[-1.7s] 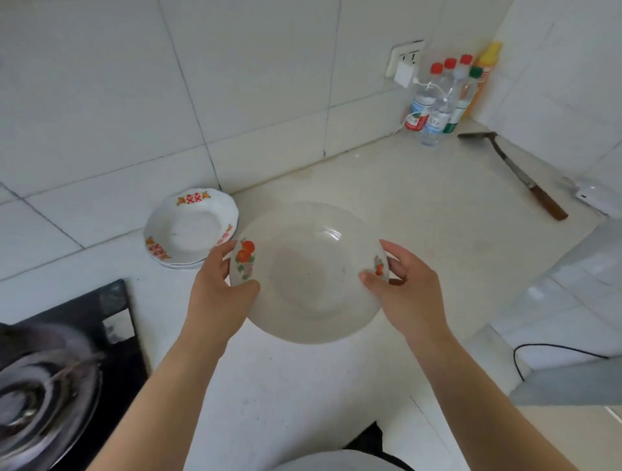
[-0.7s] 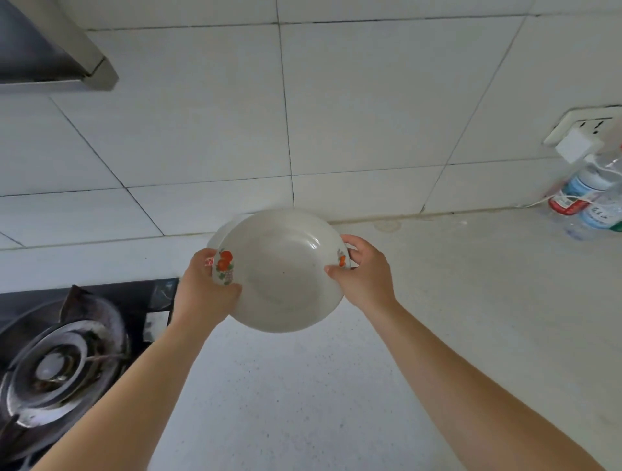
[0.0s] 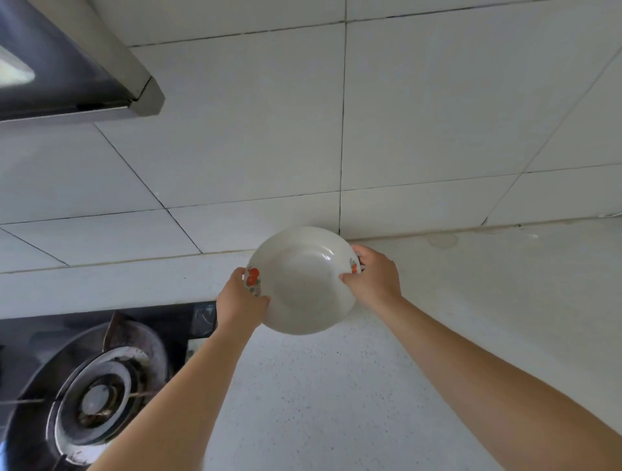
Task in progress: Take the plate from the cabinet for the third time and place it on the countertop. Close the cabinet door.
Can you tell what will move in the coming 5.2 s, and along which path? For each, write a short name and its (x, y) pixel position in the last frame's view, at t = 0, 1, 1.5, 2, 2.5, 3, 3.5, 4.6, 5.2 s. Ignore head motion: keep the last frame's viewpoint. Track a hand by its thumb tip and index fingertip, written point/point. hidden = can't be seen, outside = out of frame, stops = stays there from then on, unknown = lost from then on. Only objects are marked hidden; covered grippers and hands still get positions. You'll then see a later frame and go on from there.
left hand: (265, 295)/(251, 271) (260, 292)/(251, 276) (268, 304)/(251, 270) (268, 393)/(243, 341) outside outside unknown
right hand: (343, 276)/(340, 251) (336, 271)/(332, 248) (328, 298)/(345, 265) (322, 410)/(332, 360) outside outside unknown

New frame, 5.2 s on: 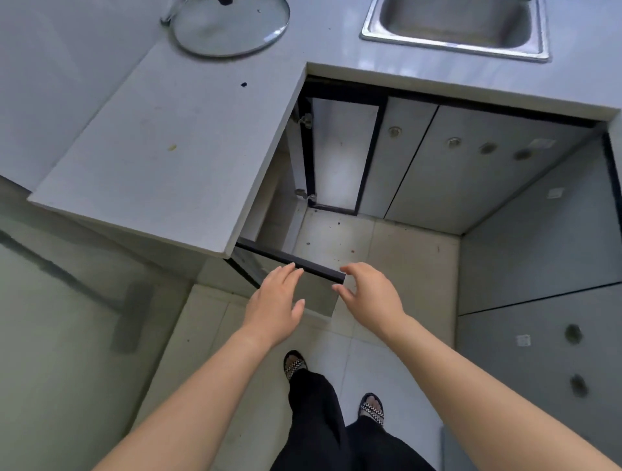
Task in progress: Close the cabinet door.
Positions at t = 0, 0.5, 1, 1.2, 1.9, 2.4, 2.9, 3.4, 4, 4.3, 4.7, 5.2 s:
grey cabinet door with black trim: (299, 281) (304, 278) (301, 250) (292, 238) (272, 225) (267, 211) (274, 189) stops
grey cabinet door with black trim: (340, 154) (340, 154) (340, 154) (340, 154) (340, 154) (340, 154) (340, 154) (336, 154) (329, 153) (316, 149) (310, 136) (310, 142)
left hand: (304, 294)/(300, 263) (300, 253)/(304, 244) (302, 220)/(303, 213) (298, 202)/(297, 193) (291, 205)/(278, 176) (292, 191)/(283, 162) (338, 131)/(332, 113) (350, 120)/(343, 107) (358, 98)/(345, 85) (337, 116)/(325, 98) (328, 122)/(311, 107) (322, 124)/(302, 118)
right hand: (335, 281)/(341, 265) (327, 265)/(328, 259) (332, 216)/(329, 210) (322, 193)/(318, 188) (291, 166)/(286, 149) (284, 150)/(287, 130) (385, 109)/(396, 101) (377, 112)/(387, 104) (368, 140)/(366, 133) (364, 135)/(362, 126) (332, 114)/(326, 102) (321, 105)/(308, 97)

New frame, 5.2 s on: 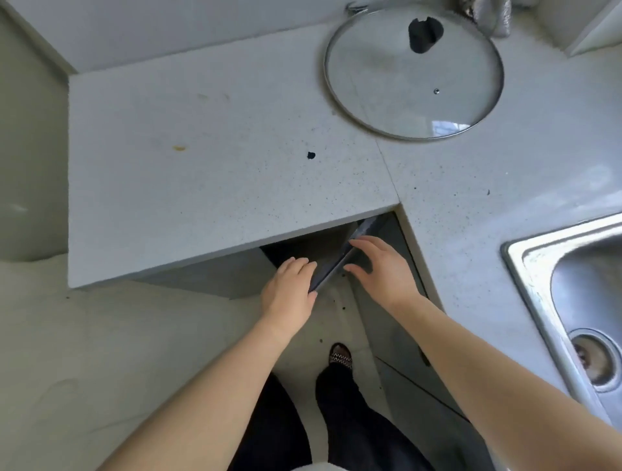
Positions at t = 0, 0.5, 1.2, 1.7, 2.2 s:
grey cabinet door with black trim: (339, 258) (328, 253) (325, 256) (321, 254) (317, 258)
left hand: (316, 284)/(313, 252) (291, 266)/(296, 244) (286, 310)/(295, 266) (272, 291)/(282, 255) (267, 291)/(275, 255)
right hand: (347, 265)/(351, 240) (335, 281)/(336, 248) (326, 293)/(335, 254) (304, 275)/(321, 241) (301, 276)/(320, 240)

